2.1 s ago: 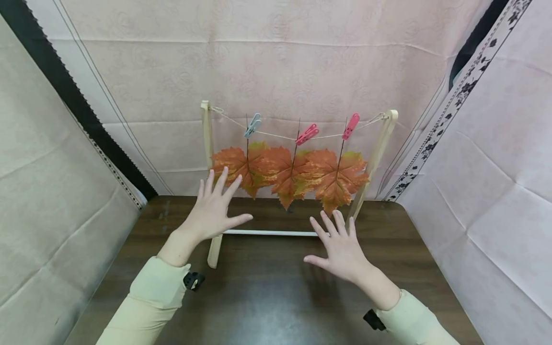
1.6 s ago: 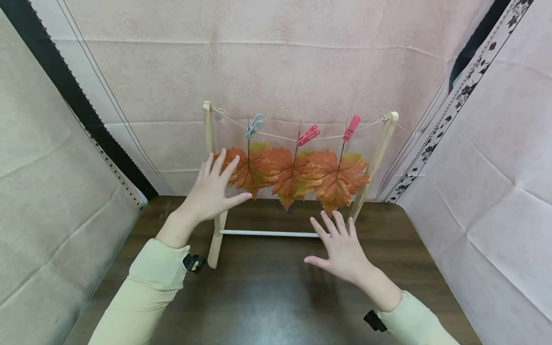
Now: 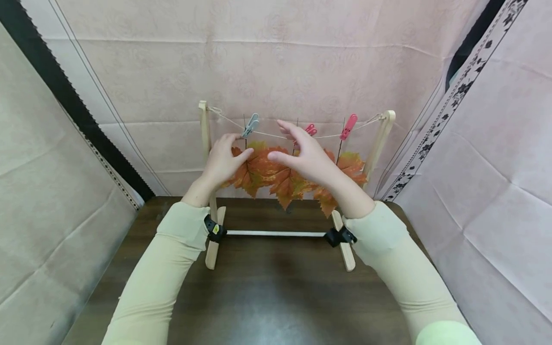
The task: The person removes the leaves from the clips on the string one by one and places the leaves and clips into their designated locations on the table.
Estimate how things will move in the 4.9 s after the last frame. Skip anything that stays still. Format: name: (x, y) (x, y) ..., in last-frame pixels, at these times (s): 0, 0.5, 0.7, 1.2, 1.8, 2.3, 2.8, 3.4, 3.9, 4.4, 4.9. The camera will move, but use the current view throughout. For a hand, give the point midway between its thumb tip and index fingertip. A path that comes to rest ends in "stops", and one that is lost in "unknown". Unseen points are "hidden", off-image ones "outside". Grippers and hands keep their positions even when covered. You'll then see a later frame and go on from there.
orange maple leaf: (248, 172) (248, 172) (248, 172) (247, 173) (244, 174) (241, 177) (234, 179) (219, 189) (203, 199) (187, 226) (177, 260)
light blue clothespin: (251, 126) (251, 126) (251, 126) (250, 126) (249, 127) (253, 120) (263, 111) (271, 117) (295, 142) (325, 182) (344, 219)
left hand: (246, 143) (247, 141) (247, 140) (245, 144) (245, 145) (244, 145) (239, 148) (222, 154) (205, 170) (193, 194) (192, 228)
right hand: (270, 136) (254, 111) (252, 109) (250, 119) (251, 118) (258, 109) (270, 101) (278, 110) (300, 138) (329, 182) (347, 220)

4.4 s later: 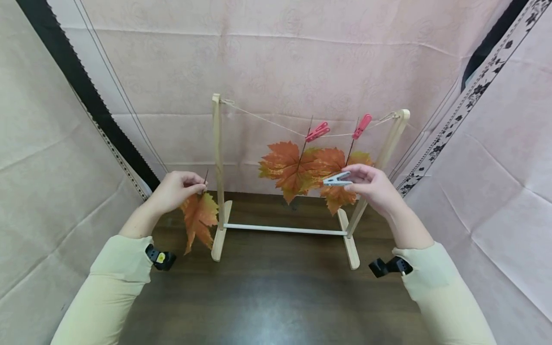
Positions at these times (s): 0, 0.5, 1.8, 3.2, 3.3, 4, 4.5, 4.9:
orange maple leaf: (199, 218) (189, 250) (198, 285) (208, 289) stops
light blue clothespin: (336, 179) (353, 217) (362, 272) stops
left hand: (204, 187) (201, 221) (212, 260) (225, 240) (227, 236) (244, 198) (257, 174) (265, 160)
right hand: (340, 180) (355, 219) (365, 274) (370, 230) (370, 223) (373, 172) (359, 148) (344, 134)

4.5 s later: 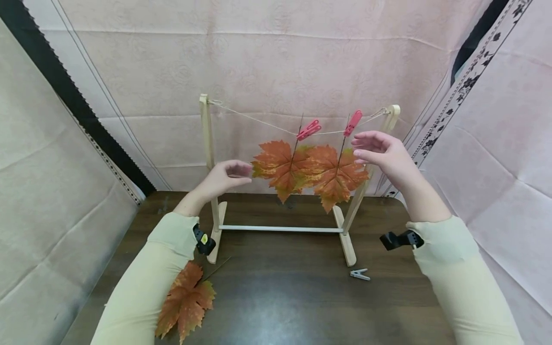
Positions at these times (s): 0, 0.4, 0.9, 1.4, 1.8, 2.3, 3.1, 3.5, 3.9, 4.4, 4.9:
orange maple leaf: (282, 169) (282, 169) (282, 169) (282, 169) (290, 171) (292, 174) (291, 182) (286, 184) (283, 186) (278, 188) (263, 195)
pink clothespin: (309, 129) (309, 129) (309, 129) (309, 129) (308, 134) (308, 134) (308, 135) (311, 129) (317, 123) (329, 125) (339, 139)
left hand: (250, 174) (257, 161) (274, 146) (291, 137) (299, 143) (298, 147) (299, 147) (296, 150) (294, 152) (287, 155) (271, 161)
right hand: (350, 145) (335, 132) (320, 122) (314, 124) (314, 127) (311, 127) (312, 126) (317, 121) (325, 115) (334, 118) (344, 131)

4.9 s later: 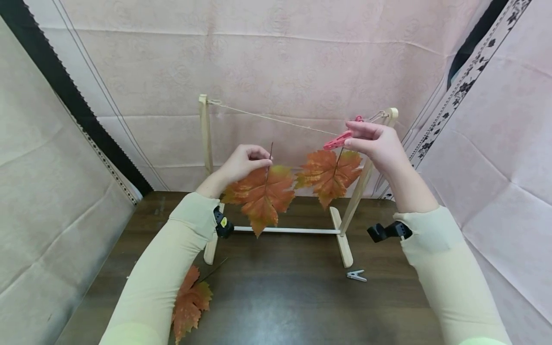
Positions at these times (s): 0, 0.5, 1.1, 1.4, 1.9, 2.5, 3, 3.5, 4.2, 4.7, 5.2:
orange maple leaf: (262, 196) (249, 198) (236, 199) (236, 196) (216, 213) (192, 243) (178, 268) (171, 282) (180, 284) (185, 287) (186, 289)
pink clothespin: (338, 141) (341, 164) (346, 185) (351, 191) (355, 206) (358, 224) (357, 243) (355, 262) (357, 277) (357, 283) (358, 284)
left hand: (270, 162) (261, 166) (251, 169) (248, 167) (231, 185) (214, 215) (202, 241) (194, 257) (202, 261) (208, 259) (209, 259)
right hand: (343, 133) (344, 159) (346, 183) (354, 189) (357, 207) (358, 225) (358, 244) (357, 263) (360, 280) (360, 284) (362, 284)

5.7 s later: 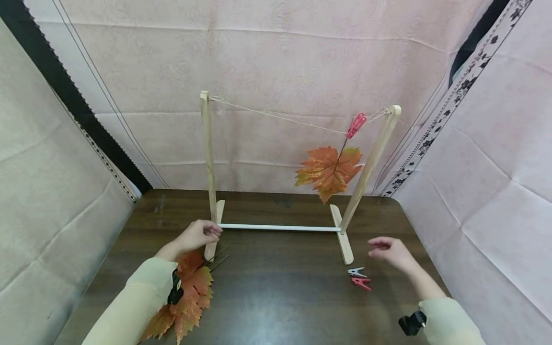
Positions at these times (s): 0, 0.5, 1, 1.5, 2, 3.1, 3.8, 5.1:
orange maple leaf: (328, 172) (328, 172) (328, 172) (328, 172) (328, 172) (328, 172) (337, 178) (336, 183)
left hand: (218, 236) (236, 207) (251, 185) (267, 167) (287, 154) (337, 141) (349, 148) (347, 152)
right hand: (367, 249) (376, 199) (380, 161) (375, 129) (366, 107) (355, 114) (353, 117) (360, 116)

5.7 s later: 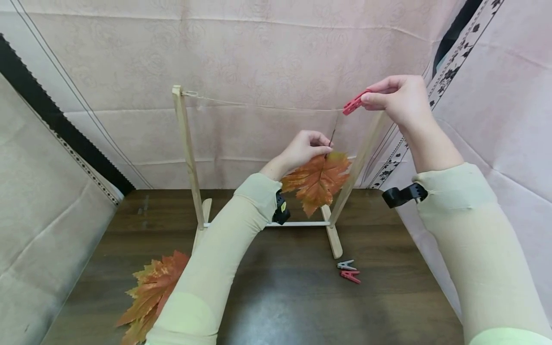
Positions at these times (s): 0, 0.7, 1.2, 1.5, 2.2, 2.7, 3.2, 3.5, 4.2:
orange maple leaf: (318, 181) (305, 186) (298, 189) (291, 189) (258, 196) (239, 214) (221, 222) (213, 227) (176, 257)
pink clothespin: (355, 103) (364, 91) (373, 113) (372, 125) (367, 165) (366, 187) (367, 205) (368, 216) (364, 234)
left hand: (330, 150) (322, 153) (310, 154) (299, 157) (266, 166) (249, 182) (234, 190) (225, 197) (197, 221)
right hand: (359, 93) (370, 84) (376, 104) (375, 120) (370, 163) (370, 188) (372, 206) (371, 218) (365, 234)

